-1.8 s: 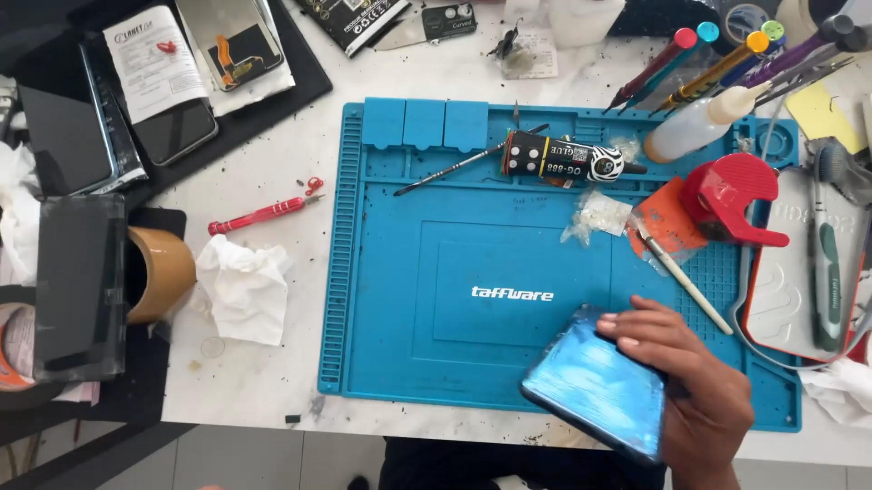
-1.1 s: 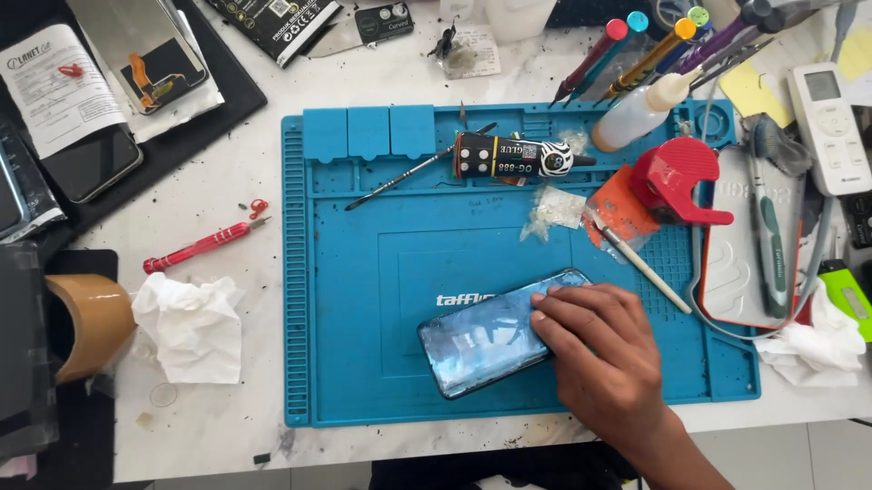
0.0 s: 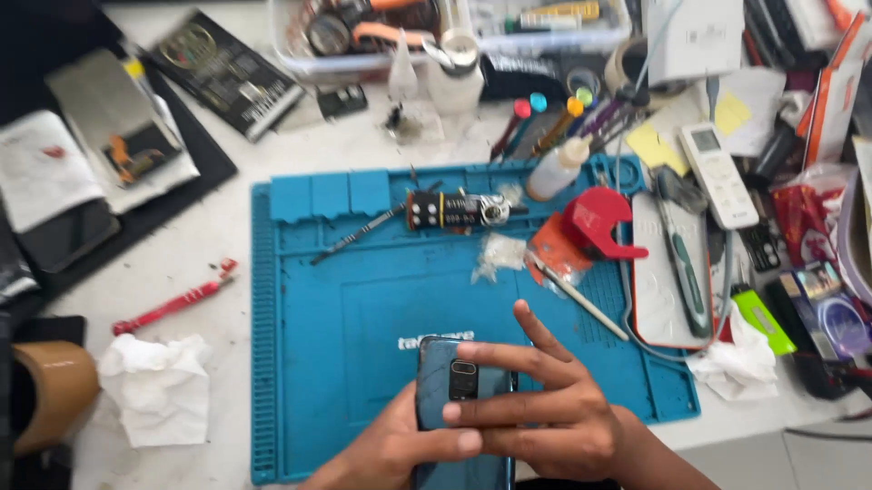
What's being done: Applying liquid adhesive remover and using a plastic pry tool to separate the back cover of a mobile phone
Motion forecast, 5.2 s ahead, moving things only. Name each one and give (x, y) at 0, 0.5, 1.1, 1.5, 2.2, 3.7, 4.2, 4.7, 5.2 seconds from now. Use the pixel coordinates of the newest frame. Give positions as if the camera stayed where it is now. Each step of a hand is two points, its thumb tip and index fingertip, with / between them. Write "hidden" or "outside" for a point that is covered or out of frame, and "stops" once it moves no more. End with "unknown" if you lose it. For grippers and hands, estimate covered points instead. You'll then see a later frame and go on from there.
blue smartphone with cracked back: (465, 427) (438, 369) (442, 357) (440, 339) (434, 337) (442, 350) (441, 349) (438, 344) (435, 343)
needle-tip squeeze bottle: (557, 170) (554, 171) (581, 215) (587, 352) (625, 360) (594, 346) (587, 353) (587, 387) (589, 387)
left hand: (472, 425)/(493, 369) (423, 331)/(441, 283) (367, 274)/(473, 274) (360, 265)/(460, 261) (355, 271)/(459, 264) (366, 276)/(476, 280) (364, 276)/(473, 280) (356, 272)/(468, 272) (352, 273)/(464, 272)
right hand: (498, 436)/(468, 436) (542, 205)/(586, 151) (554, 246)/(572, 201) (574, 366)/(597, 336) (652, 375)/(644, 337) (601, 366)/(606, 327) (587, 368)/(605, 335) (564, 398)/(582, 356) (566, 395)/(590, 357)

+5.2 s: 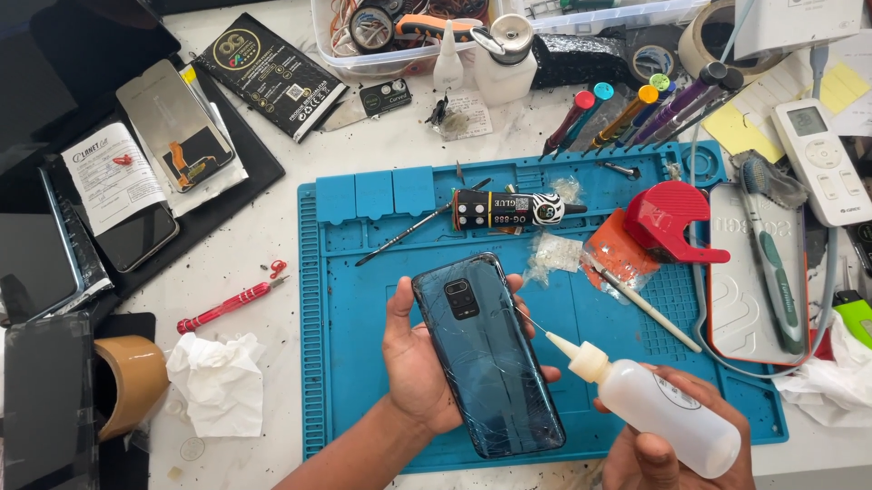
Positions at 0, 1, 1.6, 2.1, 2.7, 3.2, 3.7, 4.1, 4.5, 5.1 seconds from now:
blue smartphone with cracked back: (488, 355) (478, 346) (467, 340) (479, 347) stops
needle-tip squeeze bottle: (659, 411) (660, 436) (702, 397) (730, 272) (618, 163) (622, 175) (617, 165) stops
orange plastic pry card: (617, 250) (617, 250) (617, 250) (617, 250) (617, 250) (617, 250) (617, 250) (599, 263) (620, 237) (573, 273)
left hand: (402, 280)/(520, 280) (390, 277)/(503, 269) (371, 280)/(482, 260) (405, 286)/(497, 268) (430, 297)/(498, 284) (424, 293)/(484, 270) (419, 285)/(482, 265) (420, 284)/(479, 261) (421, 287)/(481, 264) (422, 295)/(489, 270)
right hand: (632, 418)/(660, 374) (639, 436)/(669, 408) (732, 422)/(686, 375) (733, 311)/(726, 227) (592, 185)/(635, 143) (617, 188)/(646, 151) (649, 205)/(667, 177) (621, 265)/(590, 248) (622, 222)/(622, 218) (574, 294)/(576, 259)

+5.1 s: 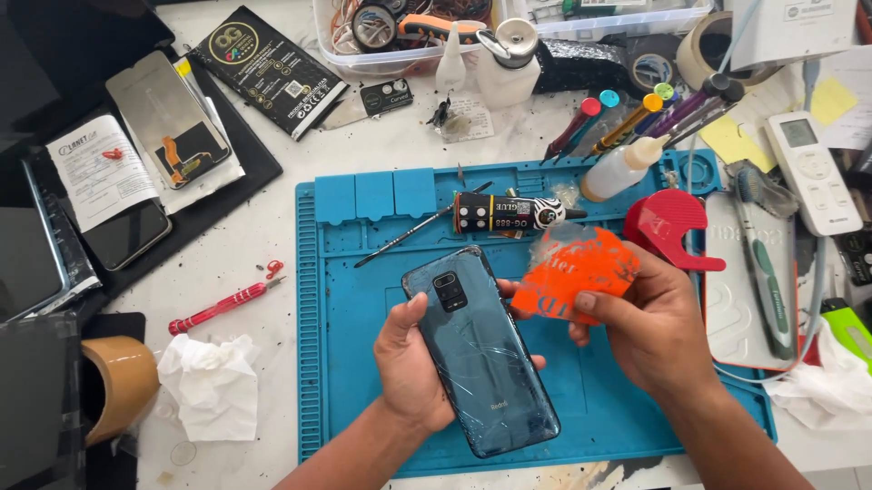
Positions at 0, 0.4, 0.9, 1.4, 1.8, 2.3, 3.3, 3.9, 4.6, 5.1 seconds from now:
blue smartphone with cracked back: (481, 351) (487, 356) (481, 347) (483, 347) (483, 348) (484, 348) (493, 359) (515, 382) (527, 375) (528, 378)
orange plastic pry card: (576, 276) (577, 295) (591, 312) (588, 324) (588, 326) (586, 329) (629, 344) (648, 325) (643, 323) (643, 351)
left hand: (426, 296)/(492, 272) (446, 308)/(505, 286) (432, 321)/(490, 281) (438, 334)/(493, 287) (438, 336)/(488, 283) (441, 339)/(489, 285) (438, 333)/(509, 294) (461, 355)/(519, 311) (503, 373)/(543, 315) (509, 376)/(541, 317)
right hand: (578, 297)/(579, 262) (544, 313)/(555, 291) (543, 319)/(541, 320) (538, 321)/(542, 310) (538, 320)/(540, 309) (537, 321)/(542, 312) (556, 326)/(558, 317) (573, 320)/(582, 307) (574, 306)/(580, 303) (566, 311)/(587, 311)

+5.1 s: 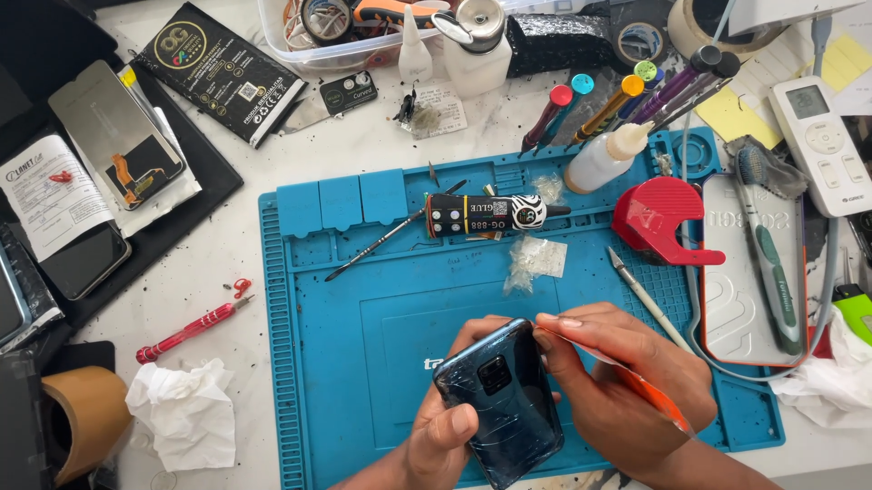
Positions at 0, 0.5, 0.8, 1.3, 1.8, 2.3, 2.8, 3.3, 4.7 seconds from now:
blue smartphone with cracked back: (500, 403) (499, 404) (498, 405) (493, 406) (495, 413) (493, 419) (488, 421) (490, 422) (481, 398)
orange plastic pry card: (623, 373) (624, 366) (625, 372) (622, 355) (618, 364) (603, 402) (593, 405) (597, 402) (548, 315)
left hand: (473, 409)/(518, 329) (479, 412)/(519, 334) (480, 417)/(517, 335) (460, 405)/(518, 332) (438, 378)/(522, 331) (439, 383)/(521, 333) (445, 392)/(518, 337) (453, 399)/(516, 340) (499, 367)/(512, 333)
right hand: (539, 328)/(560, 328) (540, 330)/(562, 325) (540, 331)/(560, 327) (550, 337)/(557, 322) (549, 333)/(562, 325) (570, 384)/(550, 343) (566, 382)/(541, 341) (556, 416)/(538, 338) (545, 335)/(538, 321)

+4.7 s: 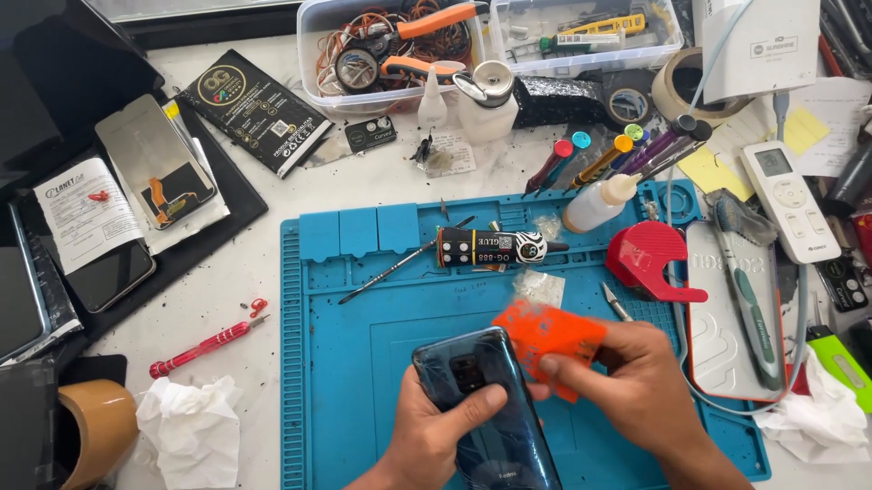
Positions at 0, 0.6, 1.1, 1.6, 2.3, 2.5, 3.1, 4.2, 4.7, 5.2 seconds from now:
blue smartphone with cracked back: (488, 419) (496, 440) (484, 428) (490, 438) (484, 416) (489, 412) (476, 393) (477, 395) (479, 400) (476, 403)
orange plastic pry card: (549, 343) (576, 311) (569, 344) (587, 329) (621, 322) (620, 328) (591, 368) (604, 395) (600, 414) (599, 418)
left hand: (506, 388)/(517, 359) (521, 416)/(535, 353) (502, 405)/(516, 334) (511, 415)/(522, 324) (493, 382)/(497, 323) (494, 372)/(504, 325) (490, 363)/(481, 319) (492, 385)/(479, 337) (499, 394)/(492, 356) (504, 401)/(499, 362)
right hand: (546, 362)/(540, 349) (571, 329)/(571, 323) (562, 349)/(561, 343) (559, 336)/(562, 326) (564, 337)/(566, 320) (559, 351)/(566, 323) (522, 370)/(529, 361) (532, 368)/(538, 360) (534, 371)/(540, 367) (535, 367)/(541, 371)

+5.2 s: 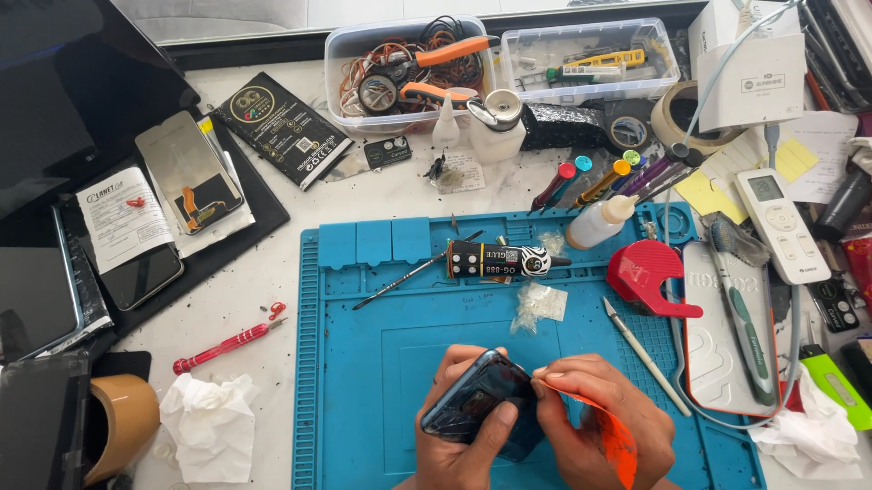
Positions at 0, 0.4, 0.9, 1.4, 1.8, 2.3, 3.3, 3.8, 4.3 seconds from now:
blue smartphone with cracked back: (484, 404) (483, 407) (486, 407) (497, 411) (502, 416) (493, 414) (484, 404) (450, 370) (444, 368)
orange plastic pry card: (598, 421) (595, 423) (610, 405) (597, 358) (595, 350) (613, 352) (601, 366) (585, 371) (558, 402)
left hand: (510, 403)/(506, 367) (511, 405)/(507, 372) (514, 405)/(510, 371) (513, 392)/(508, 344) (523, 395)/(528, 352) (483, 371)/(490, 325) (464, 355)/(478, 320) (438, 345)/(433, 311) (439, 345)/(432, 314)
right hand: (540, 373)/(545, 376) (536, 377)/(543, 377) (537, 380)/(544, 372) (537, 376)/(541, 381) (539, 368)/(549, 371) (552, 378)/(554, 359) (545, 396)/(556, 390) (539, 375)/(551, 358) (521, 376)/(537, 366)

